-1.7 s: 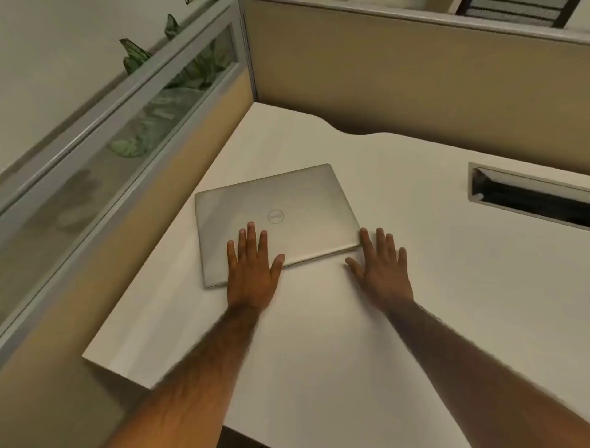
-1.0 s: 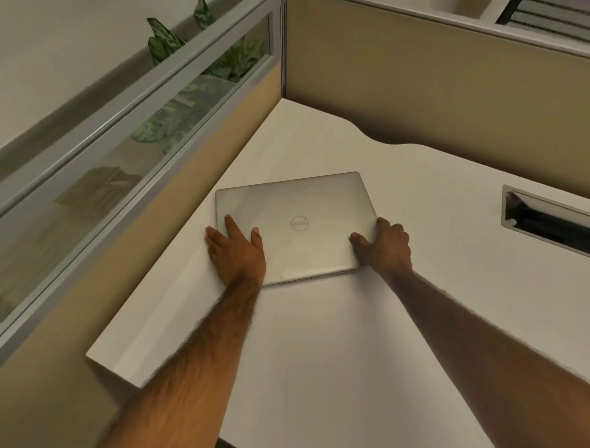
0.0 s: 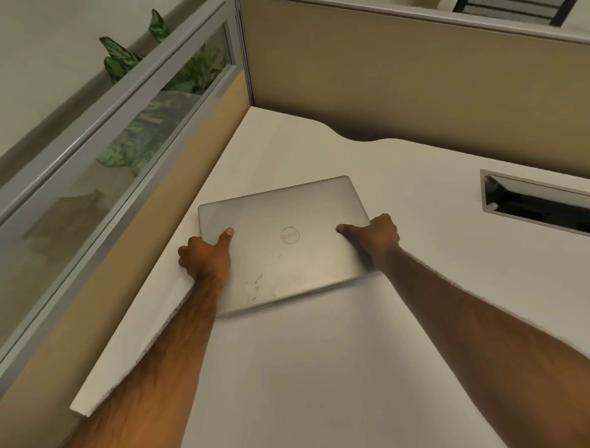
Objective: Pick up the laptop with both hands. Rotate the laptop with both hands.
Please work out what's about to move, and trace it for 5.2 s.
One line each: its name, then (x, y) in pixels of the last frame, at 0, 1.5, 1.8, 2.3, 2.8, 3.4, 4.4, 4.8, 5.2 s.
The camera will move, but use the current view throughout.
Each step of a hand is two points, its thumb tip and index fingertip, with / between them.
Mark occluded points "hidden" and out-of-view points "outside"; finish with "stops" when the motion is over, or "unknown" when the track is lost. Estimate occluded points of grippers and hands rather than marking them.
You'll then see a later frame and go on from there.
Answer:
silver Dell laptop: (290, 239) (535, 338) (527, 333) (525, 335) (532, 338) (530, 338) (537, 327) stops
left hand: (230, 228)/(203, 246) (454, 340)/(411, 346) (444, 345)/(410, 347) (447, 356)/(415, 353) (431, 331)/(400, 325) (471, 282)/(460, 263) (478, 281)/(459, 259) (475, 296)/(448, 272) (480, 320)/(443, 302)
right hand: (335, 225)/(367, 229) (573, 308)/outside (562, 298)/(582, 300) (556, 298)/(576, 291) (583, 313)/outside (571, 369)/(571, 384) (587, 348)/(584, 340) (574, 317)/(574, 318) (555, 296)/(551, 294)

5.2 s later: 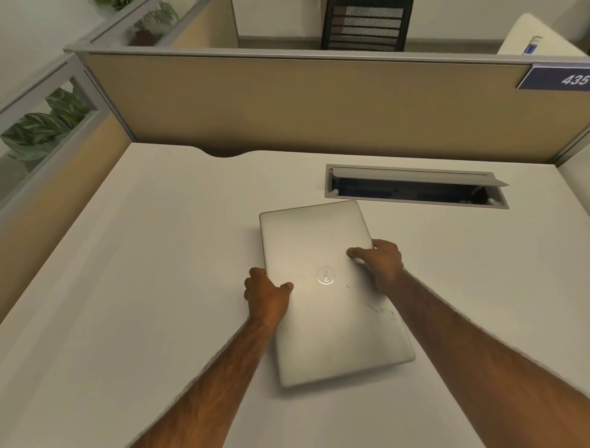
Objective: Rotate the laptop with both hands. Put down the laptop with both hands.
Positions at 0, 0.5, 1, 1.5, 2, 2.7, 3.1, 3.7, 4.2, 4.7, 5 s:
silver Dell laptop: (326, 280) (322, 285) (324, 288) (325, 287) (327, 288) (327, 288) (328, 288) (334, 287) (347, 277) (336, 284) (335, 285)
left hand: (291, 283)/(267, 275) (289, 306)/(264, 301) (300, 319)/(279, 324) (309, 318)/(291, 328) (314, 314)/(298, 327) (261, 258)/(250, 251) (277, 254)/(260, 247) (274, 258)/(265, 247) (279, 263)/(268, 251) (271, 273)/(260, 263) (267, 274)/(256, 262)
right hand: (346, 251)/(355, 252) (332, 251)/(346, 242) (321, 250)/(333, 233) (318, 248)/(328, 231) (320, 250)/(331, 237) (411, 293)/(427, 290) (387, 310)/(407, 320) (391, 299)/(415, 295) (399, 268)/(422, 265) (388, 274)/(410, 271) (388, 276)/(410, 274)

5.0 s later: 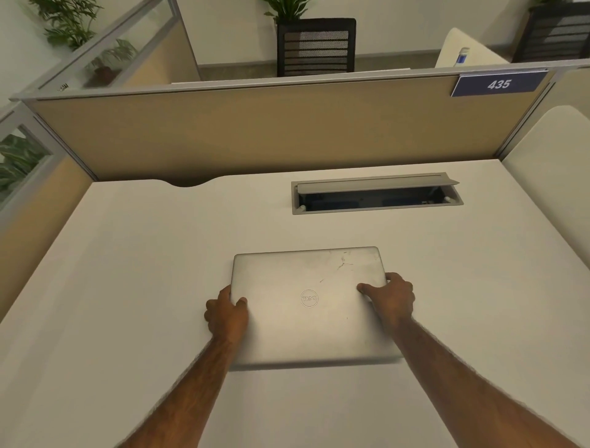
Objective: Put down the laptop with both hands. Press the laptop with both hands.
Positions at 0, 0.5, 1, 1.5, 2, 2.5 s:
left hand: (241, 299)/(229, 289) (240, 301)/(228, 289) (247, 304)/(227, 291) (279, 315)/(270, 282) (283, 315)/(265, 284) (275, 313)/(254, 283)
right hand: (359, 285)/(381, 279) (359, 286)/(381, 280) (361, 288)/(383, 284) (312, 312)/(317, 283) (336, 305)/(355, 279) (356, 307)/(374, 279)

